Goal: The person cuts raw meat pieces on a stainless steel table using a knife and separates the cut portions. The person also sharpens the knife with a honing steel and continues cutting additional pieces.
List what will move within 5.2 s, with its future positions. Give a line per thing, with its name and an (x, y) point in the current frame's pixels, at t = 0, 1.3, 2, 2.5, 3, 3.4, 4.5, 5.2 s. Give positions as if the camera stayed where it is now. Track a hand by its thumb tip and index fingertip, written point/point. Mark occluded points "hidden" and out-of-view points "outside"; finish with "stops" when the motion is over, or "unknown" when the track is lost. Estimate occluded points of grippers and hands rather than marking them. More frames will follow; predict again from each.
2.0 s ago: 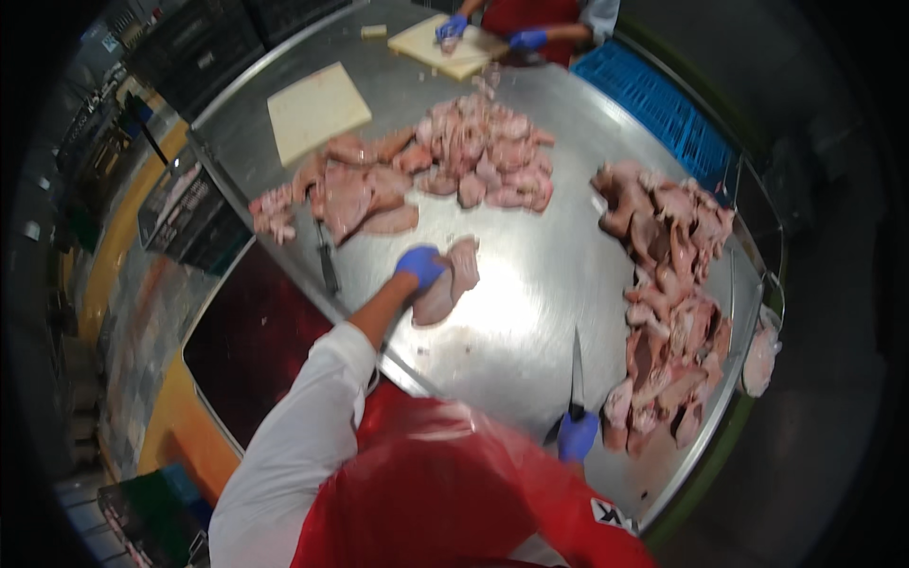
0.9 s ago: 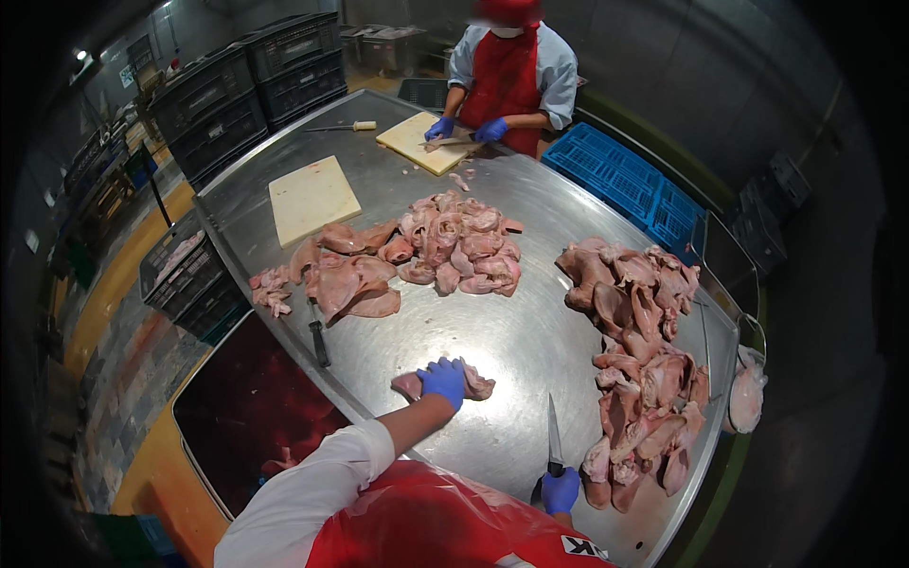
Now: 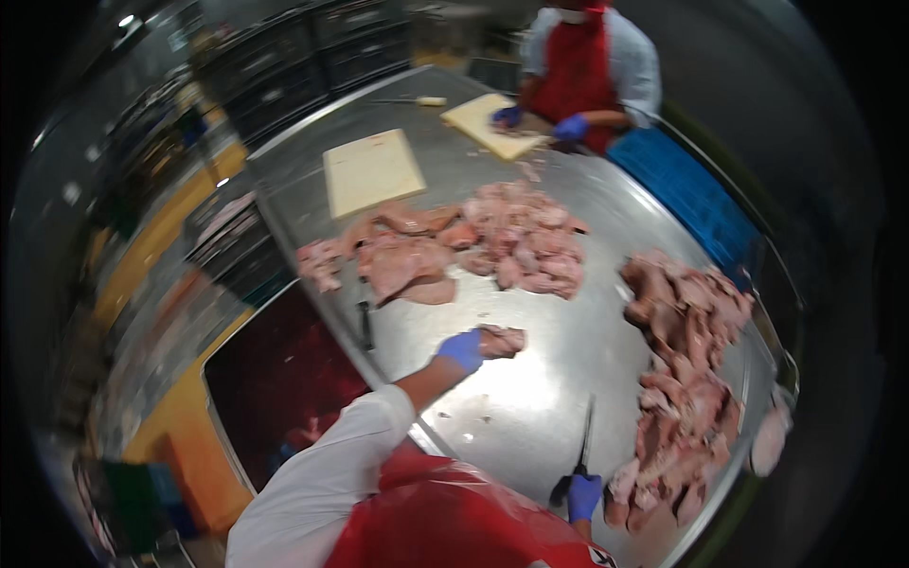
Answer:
long knife with black handle: (585, 443) (540, 368) (542, 400) (566, 419) (560, 423) (558, 421) (560, 413) (543, 401)
raw pink pig ear: (489, 344) (492, 357) (504, 362) (510, 377) (511, 386) (501, 401) (515, 360) (513, 356)
left hand: (483, 355)/(481, 346) (492, 357)/(489, 349) (513, 364)/(511, 347) (523, 389)/(516, 378) (523, 401)/(512, 379) (504, 425)/(509, 382) (517, 368)/(512, 353) (516, 372)/(511, 350)
right hand: (579, 477)/(584, 481) (539, 400)/(543, 414) (539, 432)/(544, 442) (552, 445)/(544, 456) (548, 454)/(540, 464) (547, 452)/(542, 461) (548, 446)/(543, 454) (541, 435)/(544, 446)

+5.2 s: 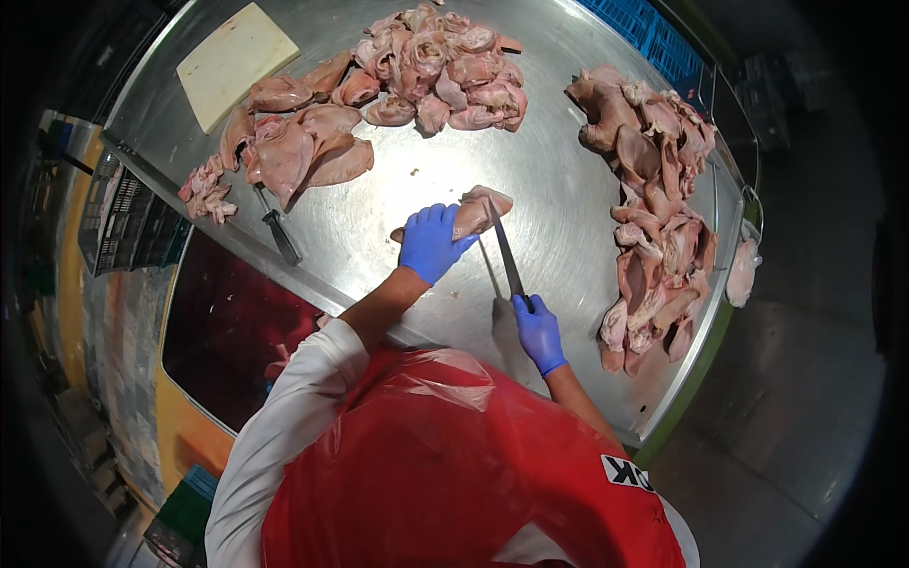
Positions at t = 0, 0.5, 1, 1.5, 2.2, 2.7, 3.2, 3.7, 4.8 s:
long knife with black handle: (508, 258) (525, 243) (525, 255) (527, 260) (507, 268) (499, 264) (502, 280) (479, 237) (477, 245)
raw pink pig ear: (459, 217) (457, 205) (480, 204) (465, 233) (462, 224) (466, 225) (464, 242) (466, 235) (464, 221)
left hand: (468, 235)/(454, 211) (470, 212)/(453, 197) (491, 212)/(484, 209) (492, 242)/(488, 233) (461, 237)/(453, 215) (464, 241)/(456, 224) (455, 247)/(459, 233) (457, 246)/(461, 231) (456, 232)/(454, 221)
right hand: (518, 299)/(524, 308) (532, 282)/(537, 293) (526, 293)/(524, 302) (527, 298)/(522, 308) (512, 308)/(514, 317) (509, 305)/(521, 310) (515, 320)/(531, 322) (494, 275)/(509, 279) (496, 271)/(511, 278)

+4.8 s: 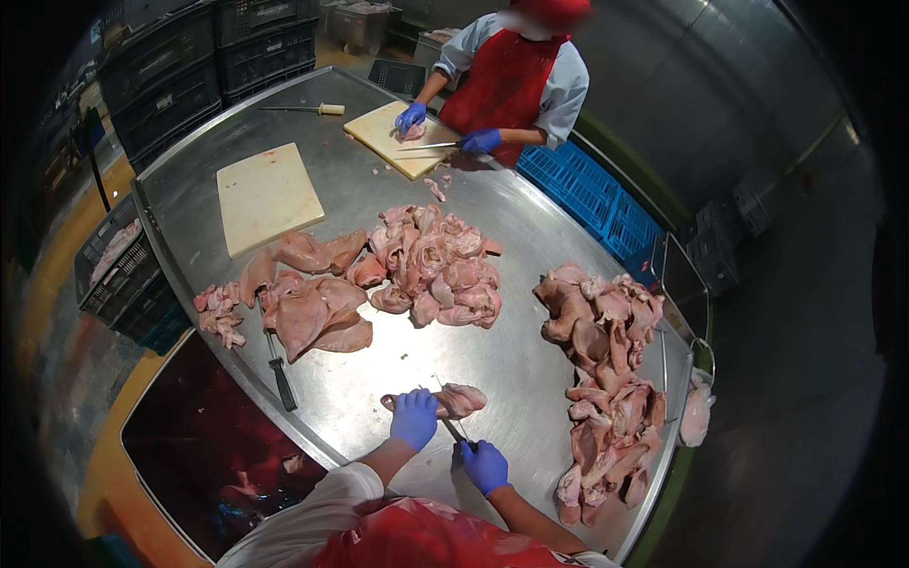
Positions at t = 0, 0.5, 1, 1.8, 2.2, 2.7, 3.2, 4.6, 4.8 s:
long knife with black handle: (449, 423) (457, 433) (457, 433) (455, 438) (471, 433) (469, 438) (471, 432) (443, 430) (451, 414)
right hand: (464, 445)/(476, 452) (706, 292)/(737, 270) (672, 311)/(671, 287) (470, 457)/(478, 459) (484, 462)/(491, 469) (481, 466)/(489, 468) (480, 467)/(489, 462) (458, 449)/(462, 445) (457, 437)/(461, 433)

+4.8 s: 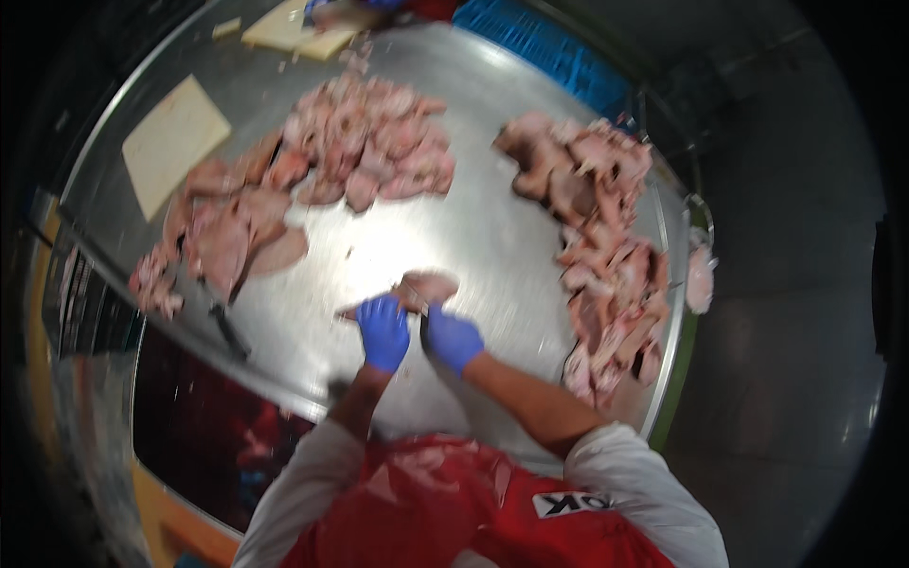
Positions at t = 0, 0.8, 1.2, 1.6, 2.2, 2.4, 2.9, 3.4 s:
long knife with black handle: (419, 302) (449, 332) (479, 362) (456, 344) (443, 342) (423, 331) (463, 352) (453, 357)
raw pink pig ear: (405, 297) (400, 298) (396, 296) (415, 326) (414, 331) (413, 333) (415, 346) (410, 355)
left hand: (400, 313)/(395, 308) (389, 300)/(383, 297) (396, 306)/(370, 292) (404, 337)/(404, 329) (404, 346)/(407, 337) (402, 356)/(409, 343) (395, 364)/(399, 347) (410, 376)/(403, 355)
right hand: (432, 330)/(436, 323) (473, 365)/(481, 356) (503, 399)/(507, 392) (485, 378)/(487, 375) (474, 375)/(476, 368) (458, 362)/(461, 355) (495, 379)/(499, 372) (477, 391)/(480, 386)

